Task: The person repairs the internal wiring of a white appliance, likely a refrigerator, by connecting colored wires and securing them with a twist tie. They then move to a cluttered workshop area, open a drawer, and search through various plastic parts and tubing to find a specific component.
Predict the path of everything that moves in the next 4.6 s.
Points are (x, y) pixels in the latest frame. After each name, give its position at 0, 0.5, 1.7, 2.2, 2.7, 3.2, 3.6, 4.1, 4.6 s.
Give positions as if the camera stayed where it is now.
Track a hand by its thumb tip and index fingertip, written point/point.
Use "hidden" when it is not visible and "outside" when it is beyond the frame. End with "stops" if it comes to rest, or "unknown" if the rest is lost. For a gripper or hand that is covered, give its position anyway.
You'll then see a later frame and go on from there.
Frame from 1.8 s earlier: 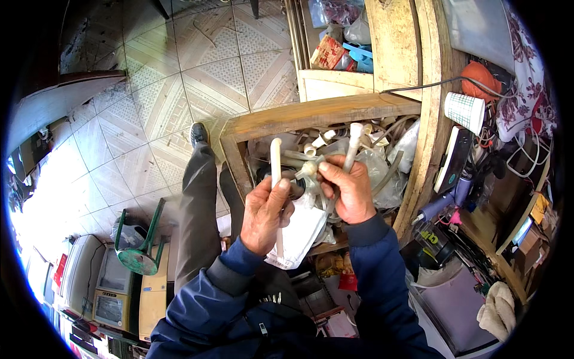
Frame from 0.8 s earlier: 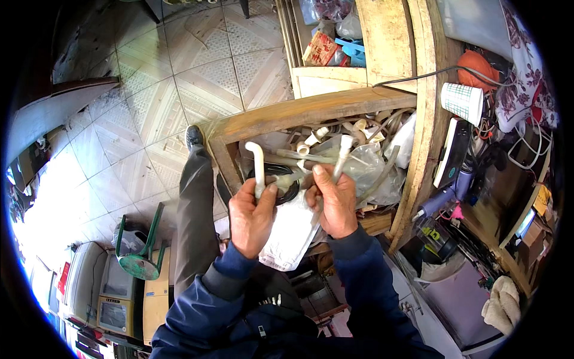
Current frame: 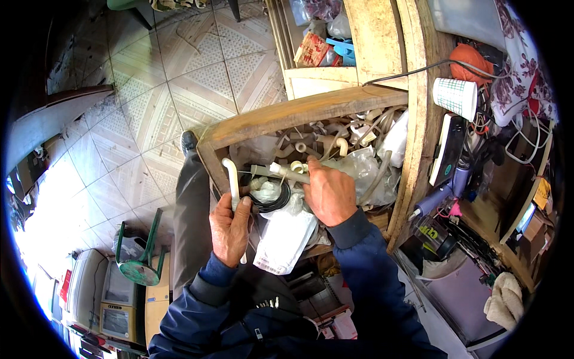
white plastic tube with bent end: (235, 199) (237, 198) (244, 197) (234, 213) (265, 218) (304, 250) (230, 269) (284, 305) (282, 303)
grayish straight tube with white connector: (301, 178) (289, 168) (381, 183) (330, 183) (314, 199) (296, 235) (261, 223) (317, 148) (317, 148)
long curved cream hose: hidden hidden (329, 168) (300, 143) stops
left hand: (247, 196)/(251, 194) (249, 195)/(251, 197) (256, 191)/(260, 191) (241, 205)/(249, 209) (273, 210)/(280, 208) (323, 238)/(317, 242) (237, 243)/(257, 242) (291, 297)/(315, 262) (303, 298)/(303, 265)
right hand: (311, 181)/(313, 161) (306, 164)/(305, 152) (371, 167)/(365, 173) (345, 177)/(327, 174) (333, 214)/(323, 204) (321, 272)/(328, 261) (279, 263)/(273, 256) (224, 239)/(219, 243) (221, 207)/(218, 199)

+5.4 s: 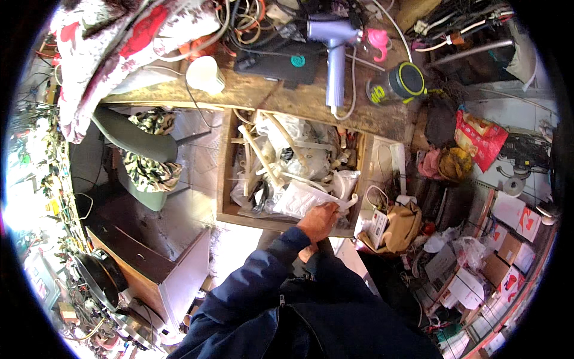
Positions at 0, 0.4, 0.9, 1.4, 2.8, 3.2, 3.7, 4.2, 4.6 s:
white plastic tube with bent end: (339, 209) (275, 212) (273, 189) (270, 181) (225, 167) (188, 263) (139, 273) (119, 261) (128, 266)
wooden drawer of plastic parts: (291, 175) (290, 151) (299, 148) (294, 152) (303, 137) hidden hidden hidden hidden
white plastic packet with label: (303, 200) (319, 153) (335, 148) (332, 158) (332, 138) hidden hidden hidden hidden
left hand: (335, 215)/(335, 207) (273, 223)/(273, 214) (310, 168)/(308, 159) (307, 157)/(304, 152) (210, 151)/(219, 147) (176, 255)/(181, 252) (143, 274)/(147, 271) (120, 261)/(125, 258) (126, 265)/(131, 266)
right hand: (298, 222)/(295, 217) (295, 191)/(295, 185) (299, 176)/(298, 173) (293, 179)/(293, 176) (275, 144)/(277, 147) (257, 173)/(260, 175) (131, 273)/(135, 269) (113, 262)/(120, 256) (84, 219)/(85, 212)

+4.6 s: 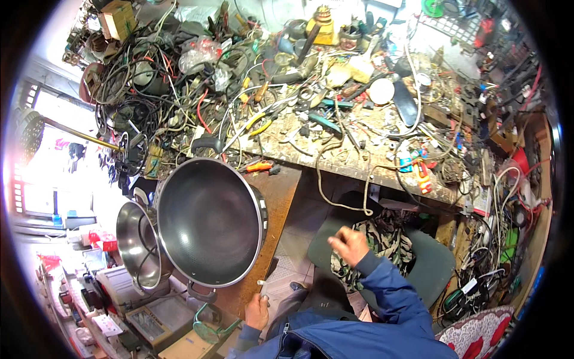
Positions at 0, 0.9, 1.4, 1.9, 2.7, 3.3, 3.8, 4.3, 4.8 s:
white plastic tube with bent end: (262, 293) hidden hidden hidden hidden (162, 303) (142, 322) (92, 259) (73, 230)
metal scissors: hidden hidden hidden hidden hidden hidden hidden (107, 231) (73, 227)
left hand: (265, 297)/(266, 301) (260, 289)/(255, 285) (261, 278)/(256, 273) (272, 282)/(268, 276) (273, 292)/(273, 290) (163, 306)/(164, 305) (140, 319)/(144, 320) (92, 257)/(94, 258) (73, 229)/(74, 226)
right hand: (329, 240)/(338, 242) (281, 206)/(284, 204) (286, 179)/(288, 176) (243, 107)/(243, 105) (361, 251)/(373, 248) (220, 274)/(227, 269) (182, 256)/(187, 251) (107, 234)/(110, 233) (72, 225)/(74, 225)

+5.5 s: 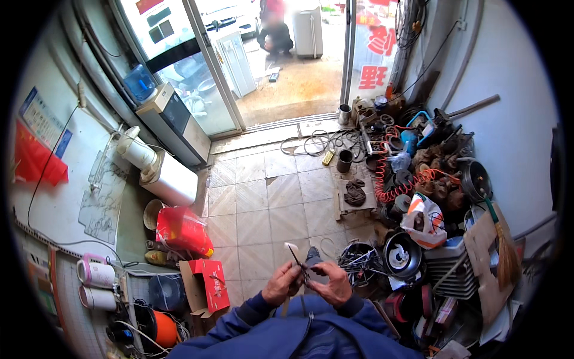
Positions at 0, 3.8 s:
white plastic tube with bent end: (292, 274) (252, 59)
metal scissors: (303, 267) (266, 81)
left hand: (297, 267)/(304, 269) (253, 58)/(252, 60)
right hand: (309, 282)/(313, 267) (266, 79)/(265, 80)

